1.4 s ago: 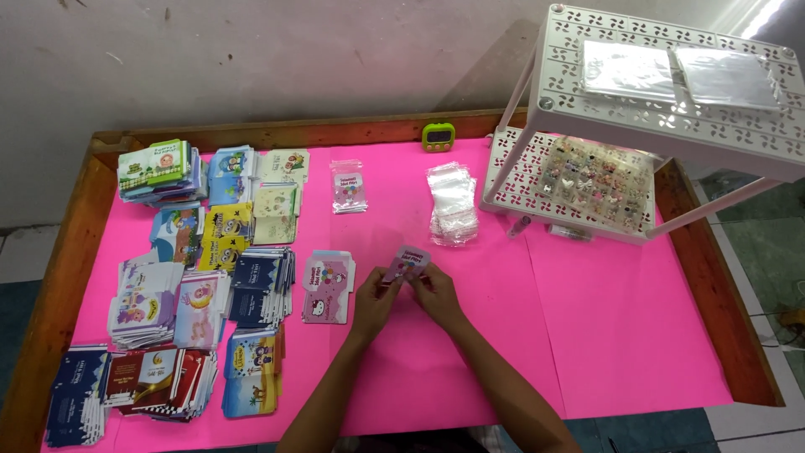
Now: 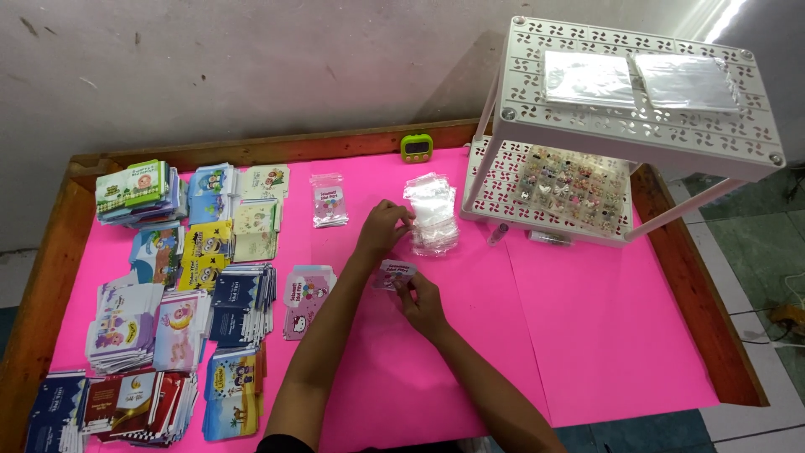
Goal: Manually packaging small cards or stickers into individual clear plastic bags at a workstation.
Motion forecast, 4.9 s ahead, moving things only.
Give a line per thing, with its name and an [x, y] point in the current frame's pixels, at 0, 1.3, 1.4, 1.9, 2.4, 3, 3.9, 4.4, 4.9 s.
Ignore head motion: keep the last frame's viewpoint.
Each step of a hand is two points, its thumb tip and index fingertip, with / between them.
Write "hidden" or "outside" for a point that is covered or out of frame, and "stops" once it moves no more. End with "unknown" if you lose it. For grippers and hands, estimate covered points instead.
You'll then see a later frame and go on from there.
small pink greeting card: [395, 274] [426, 258] [430, 255] [418, 265] [415, 266] [413, 268] [400, 274] [401, 278] [398, 272]
small clear zip bag: [423, 226] [371, 260] [374, 260] [382, 277] [386, 285] [386, 285] [386, 303] stops
left hand: [412, 228]/[406, 224] [364, 265]/[365, 263] [368, 267]/[360, 262] [385, 279]/[371, 266] [388, 281]/[381, 271] [389, 281]/[381, 273] [397, 289]/[390, 282] stops
right hand: [397, 279]/[396, 286] [420, 269]/[421, 265] [425, 265]/[425, 262] [425, 267]/[423, 265] [421, 271]/[421, 271] [419, 272]/[419, 273] [412, 280]/[412, 271] [418, 274]/[418, 272] [410, 274]/[417, 253]

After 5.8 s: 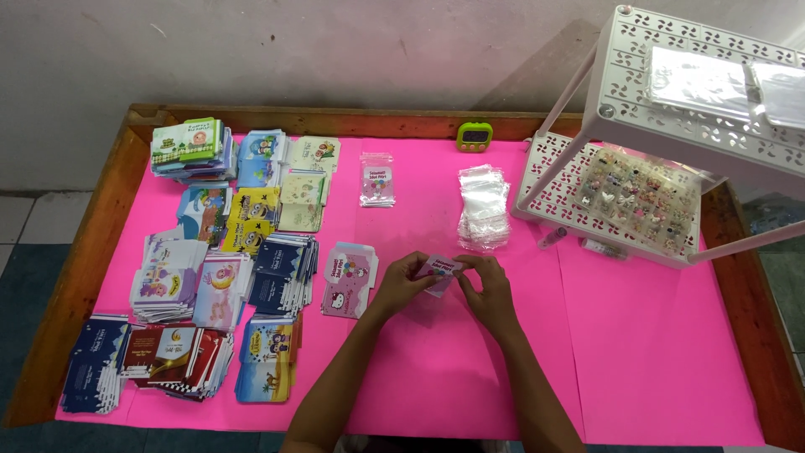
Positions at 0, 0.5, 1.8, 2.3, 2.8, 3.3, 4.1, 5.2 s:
small pink greeting card: [438, 274] [447, 272] [429, 283] [434, 284] [438, 279] [440, 283] [375, 185] [377, 185]
small clear zip bag: [435, 281] [445, 274] [429, 283] [434, 283] [440, 276] [443, 279] [374, 180] [377, 180]
left hand: [442, 279]/[439, 267] [435, 265]/[438, 263] [433, 259]/[438, 266] [439, 259]/[444, 262] [448, 256]/[453, 259] [435, 276]/[434, 267] [362, 179]/[357, 181] [358, 260]/[363, 243]
right hand: [456, 272]/[456, 260] [465, 266]/[464, 254] [450, 275]/[446, 267] [451, 275]/[446, 267] [446, 281]/[444, 273] [466, 266]/[470, 250] [434, 275]/[432, 259] [524, 249]/[521, 239]

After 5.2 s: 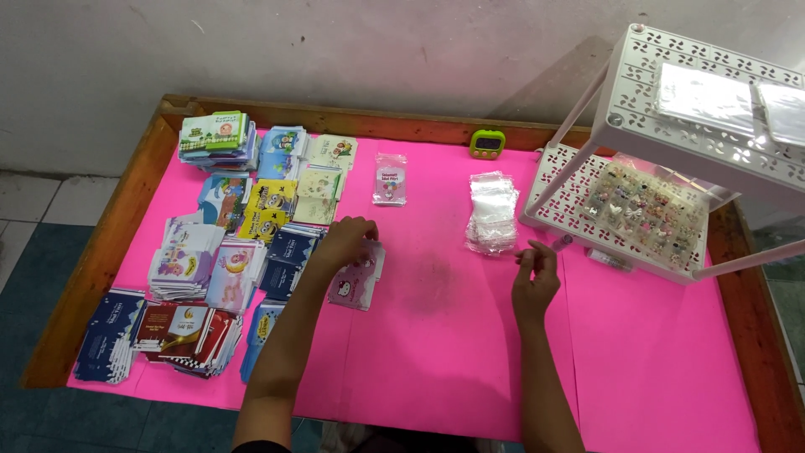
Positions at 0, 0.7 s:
left hand: [367, 256]/[373, 240] [368, 234]/[369, 230]
right hand: [529, 253]/[528, 243] [580, 257]/[604, 251]

